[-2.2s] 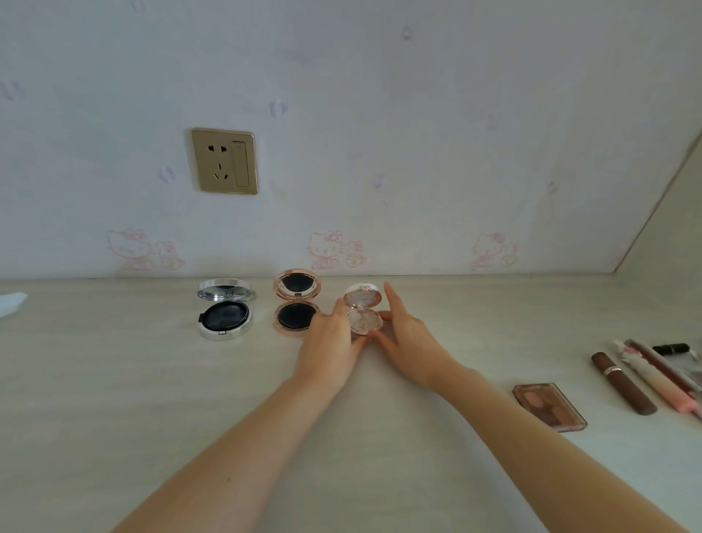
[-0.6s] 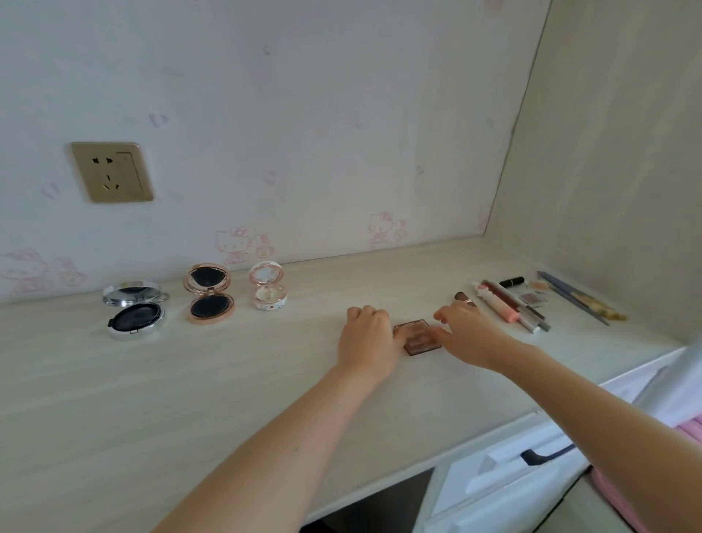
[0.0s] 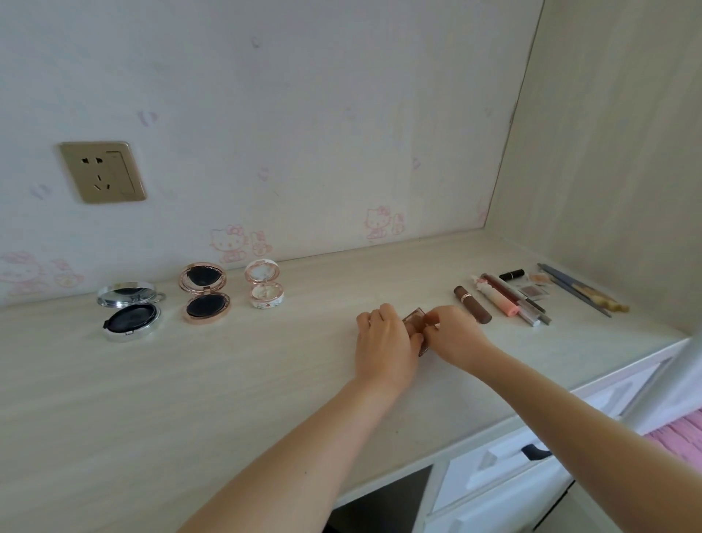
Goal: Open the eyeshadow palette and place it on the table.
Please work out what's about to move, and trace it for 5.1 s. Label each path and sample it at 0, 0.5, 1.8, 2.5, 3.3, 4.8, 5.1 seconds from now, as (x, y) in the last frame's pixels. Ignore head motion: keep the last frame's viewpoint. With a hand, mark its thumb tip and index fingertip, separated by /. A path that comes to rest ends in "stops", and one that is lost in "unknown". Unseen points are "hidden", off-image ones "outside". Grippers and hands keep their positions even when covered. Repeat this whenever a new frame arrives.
brown four-pan eyeshadow palette: (416, 326) (387, 326) (156, 376) (151, 386) (151, 387) (170, 402) (165, 401)
left hand: (414, 327)/(394, 320) (379, 322)/(370, 309) (131, 366)/(164, 361) (133, 372)/(172, 370) (129, 373)/(163, 365) (153, 430)/(151, 393) (154, 428)/(146, 388)
right hand: (432, 325)/(425, 334) (407, 318)/(399, 303) (150, 403)/(154, 352) (127, 431)/(140, 364) (160, 329)/(140, 332) (181, 349)/(184, 336) (178, 414)/(202, 348)

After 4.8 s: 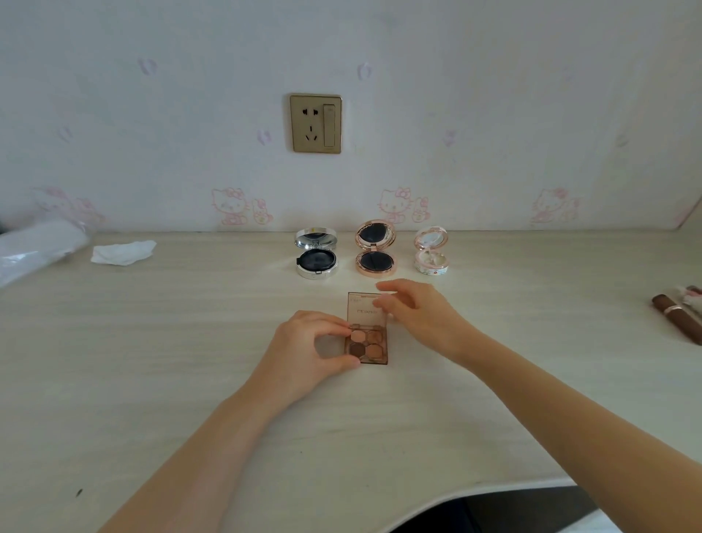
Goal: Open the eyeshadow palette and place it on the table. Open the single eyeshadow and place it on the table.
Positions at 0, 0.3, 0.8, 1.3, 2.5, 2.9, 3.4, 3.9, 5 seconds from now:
brown four-pan eyeshadow palette: (367, 341) (367, 339) (348, 326) (315, 302) (314, 297) stops
left hand: (358, 361)/(354, 329) (359, 360)/(351, 324) (341, 343)/(341, 308) (305, 313)/(308, 288) (410, 317)/(417, 291) (554, 338)/(561, 324) (701, 318)/outside outside outside
right hand: (380, 297)/(375, 285) (380, 354)/(398, 300) (360, 336)/(370, 287) (327, 310)/(333, 270) (450, 322)/(451, 283) (627, 350)/(622, 315) outside outside outside

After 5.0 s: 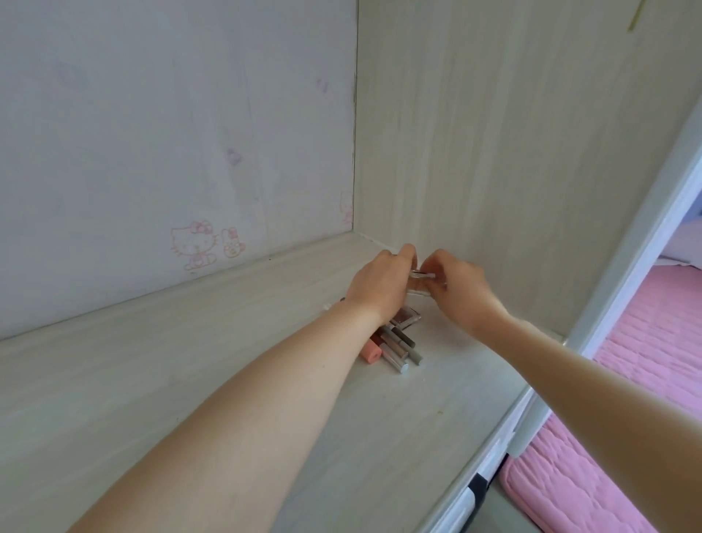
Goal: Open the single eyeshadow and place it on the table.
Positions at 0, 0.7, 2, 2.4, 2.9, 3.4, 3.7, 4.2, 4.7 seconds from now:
orange single eyeshadow in clear case: (422, 281) (266, 325) hidden hidden outside outside outside outside outside
left hand: (402, 273)/(411, 264) (251, 309)/(269, 302) outside outside outside outside outside outside outside
right hand: (429, 278)/(423, 272) (292, 320)/(304, 312) unknown

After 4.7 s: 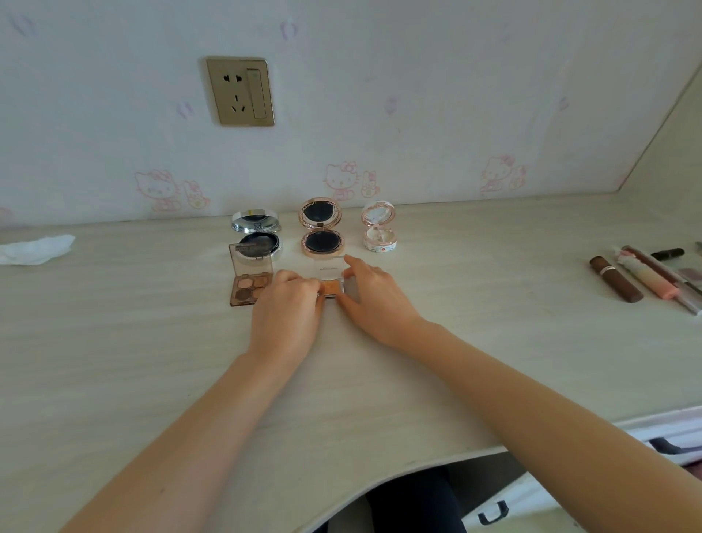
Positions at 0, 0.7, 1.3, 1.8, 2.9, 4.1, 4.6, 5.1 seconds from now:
mauve single eyeshadow in clear case: (690, 274) (690, 274) (690, 274) (690, 274) outside (497, 280) (411, 296) (418, 320)
left hand: (318, 290)/(320, 288) (324, 292)/(322, 284) (540, 292)/(539, 285) (691, 262)/(684, 261) outside (484, 271)/(498, 269) (394, 281)/(413, 272) (401, 302)/(427, 308)
right hand: (338, 287)/(347, 256) (362, 293)/(364, 259) (590, 306)/(585, 279) outside outside (487, 306)/(505, 274) (404, 326)/(418, 268) (404, 349)/(407, 302)

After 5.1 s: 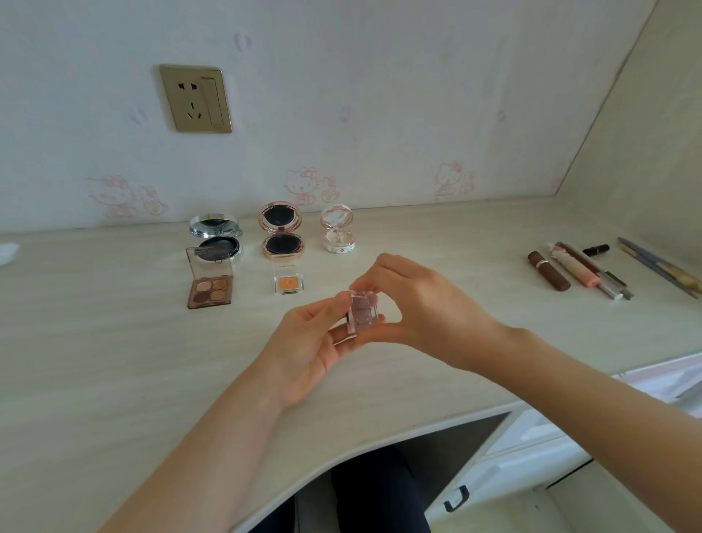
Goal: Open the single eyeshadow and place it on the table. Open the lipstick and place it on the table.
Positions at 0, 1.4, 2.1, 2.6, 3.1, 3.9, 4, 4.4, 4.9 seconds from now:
mauve single eyeshadow in clear case: (364, 310) (361, 315) (359, 315) (354, 285) (353, 280) stops
left hand: (349, 293)/(373, 299) (348, 327)/(353, 317) (349, 322)/(353, 311) (343, 286)/(345, 283) (344, 281)/(344, 277) (470, 286)/(471, 287) (490, 283)/(489, 286) (520, 263)/(534, 244) (517, 259)/(540, 254)
right hand: (352, 337)/(355, 294) (349, 284)/(347, 291) (368, 322)/(375, 277) (362, 289)/(367, 254) (361, 282)/(367, 252) (526, 286)/(519, 270) (549, 284)/(542, 271) (579, 268)/(572, 253) (557, 271)/(561, 283)

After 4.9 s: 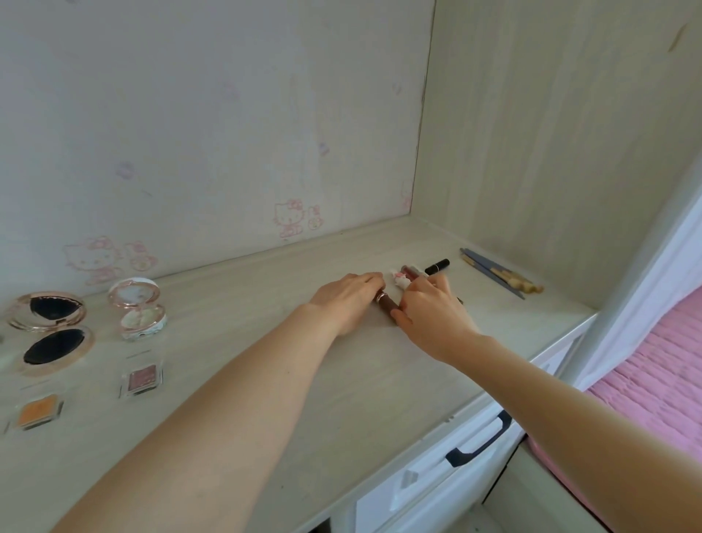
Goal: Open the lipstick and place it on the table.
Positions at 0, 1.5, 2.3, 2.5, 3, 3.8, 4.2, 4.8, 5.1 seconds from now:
brown lipstick body with rose-gold tube: (380, 296) outside outside outside outside outside (11, 424) (194, 293) (187, 290)
brown lipstick cap: (389, 307) outside outside outside outside outside (56, 456) (219, 300) (211, 289)
left hand: (357, 297)/(380, 286) outside outside outside outside outside (1, 433)/outside (192, 295)/(186, 306) (194, 291)/(181, 291)
right hand: (391, 305)/(403, 314) (36, 459)/(16, 453) outside outside outside outside (77, 454)/(53, 426) (227, 302)/(213, 288) (220, 293)/(208, 281)

